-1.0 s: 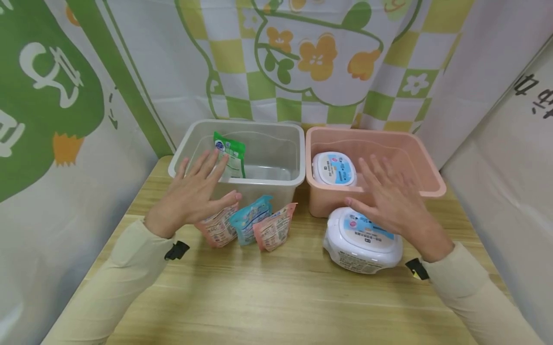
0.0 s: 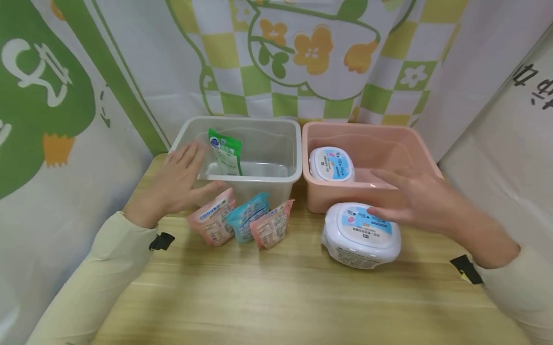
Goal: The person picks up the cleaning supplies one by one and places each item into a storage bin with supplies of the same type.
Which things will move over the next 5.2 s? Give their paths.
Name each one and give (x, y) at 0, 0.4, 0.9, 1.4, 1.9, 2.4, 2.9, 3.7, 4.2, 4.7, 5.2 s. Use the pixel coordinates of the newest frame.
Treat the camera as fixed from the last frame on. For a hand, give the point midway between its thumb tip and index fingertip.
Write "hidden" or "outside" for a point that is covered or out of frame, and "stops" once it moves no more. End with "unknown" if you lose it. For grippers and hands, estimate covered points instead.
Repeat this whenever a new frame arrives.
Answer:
white tub with blue label: (361, 236) (361, 236) (361, 236) (361, 236) (360, 236) (360, 235) (360, 235) (361, 236) (364, 235) (373, 229) (388, 215)
left hand: (208, 164) (191, 155) (186, 156) unknown
right hand: (359, 191) (365, 209) (357, 222) (357, 224) (355, 226) (351, 228) (350, 228) (351, 228) (356, 225) (363, 218) (376, 203)

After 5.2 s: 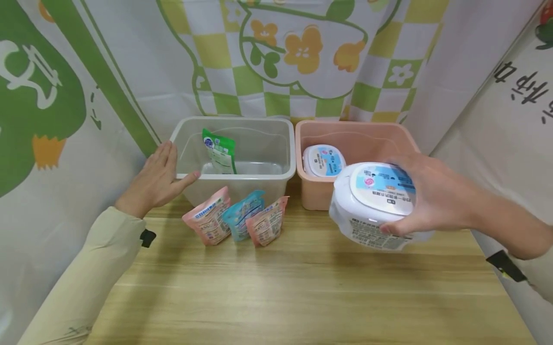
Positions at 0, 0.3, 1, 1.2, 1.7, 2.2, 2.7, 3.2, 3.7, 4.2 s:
white tub with blue label: (379, 206) (385, 194) (382, 163) (381, 154) (383, 132) (385, 127) (386, 129) (385, 136) (382, 144) (377, 150)
right hand: (368, 196) (371, 186) (371, 151) (370, 143) (371, 120) (374, 121) (375, 119) (373, 126) (371, 132) (367, 141)

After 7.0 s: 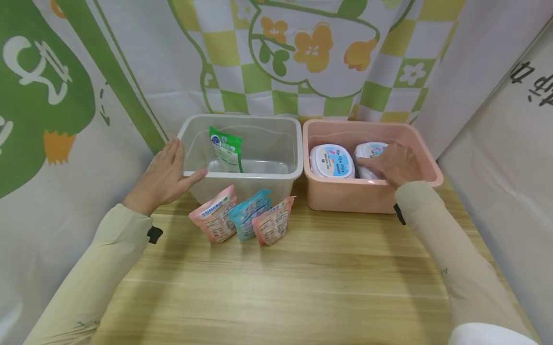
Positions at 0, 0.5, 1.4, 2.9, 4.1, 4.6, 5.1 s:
right hand: (362, 163) (361, 165) (365, 155) (399, 157) unknown

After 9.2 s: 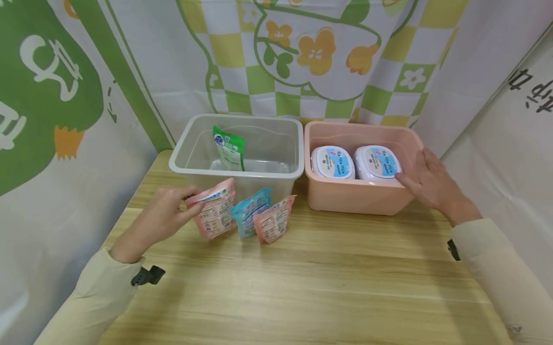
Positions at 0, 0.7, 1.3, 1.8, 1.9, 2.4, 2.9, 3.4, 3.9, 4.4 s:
pink refill pouch: (213, 208) (211, 198) (209, 187) (206, 175) (206, 171) (206, 143) (206, 122) (203, 115) (202, 123) (204, 134)
left hand: (199, 203) (197, 191) (192, 179) (188, 164) (188, 160) (185, 130) (183, 107) (183, 100) (182, 112) (185, 124)

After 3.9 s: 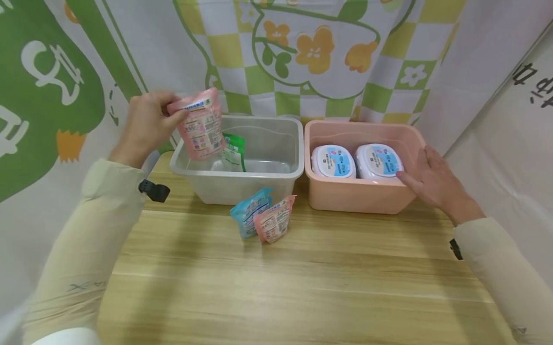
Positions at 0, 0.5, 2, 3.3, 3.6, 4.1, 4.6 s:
pink refill pouch: (200, 125) (203, 136) (211, 156) (222, 159) (224, 159) (223, 159) (219, 160)
left hand: (181, 114) (185, 126) (196, 152) (206, 157) (209, 157) (207, 159) (202, 162)

